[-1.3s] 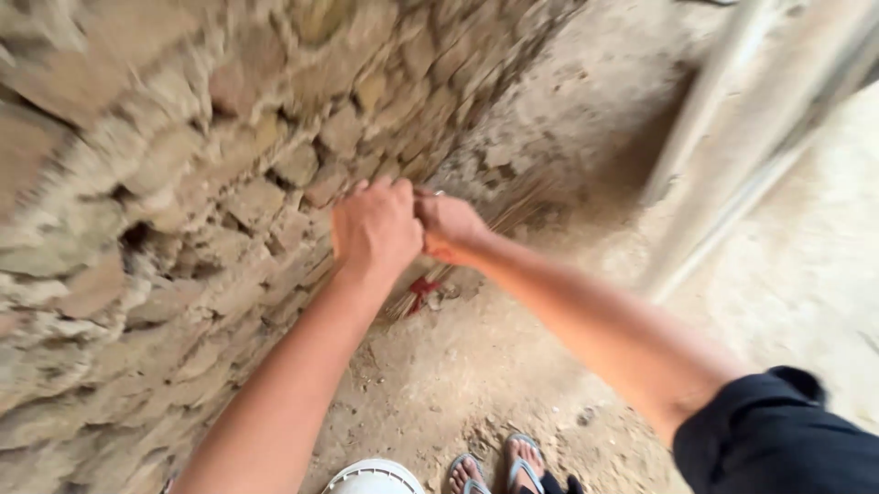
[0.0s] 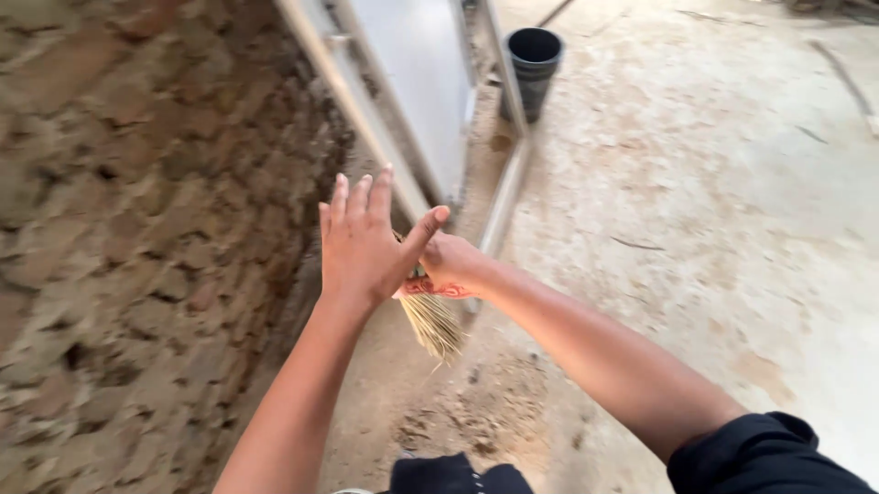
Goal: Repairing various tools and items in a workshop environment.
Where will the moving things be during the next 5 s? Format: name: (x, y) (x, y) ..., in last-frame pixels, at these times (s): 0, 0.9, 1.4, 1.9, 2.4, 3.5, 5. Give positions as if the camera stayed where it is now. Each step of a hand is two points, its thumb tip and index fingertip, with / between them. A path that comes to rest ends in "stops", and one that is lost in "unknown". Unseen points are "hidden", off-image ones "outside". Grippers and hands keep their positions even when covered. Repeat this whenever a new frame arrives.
straw hand broom: (424, 305) (810, 353) outside outside outside outside hidden
left hand: (442, 217)/(380, 167) outside outside outside outside outside unknown
right hand: (402, 299)/(404, 266) (805, 286)/(822, 266) outside outside outside outside unknown

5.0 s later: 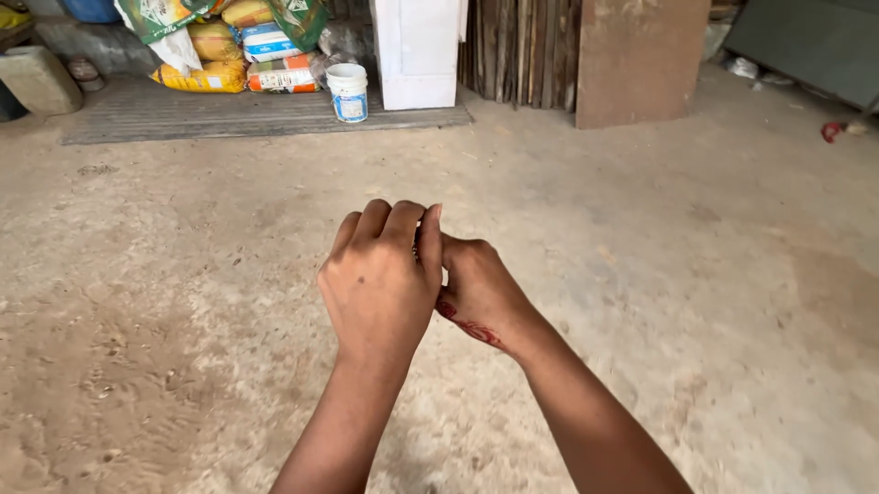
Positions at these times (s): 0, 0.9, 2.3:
left hand: (433, 209)/(413, 228) (371, 31)/(367, 39) outside
right hand: (437, 285)/(423, 276) (379, 97)/(374, 90) outside

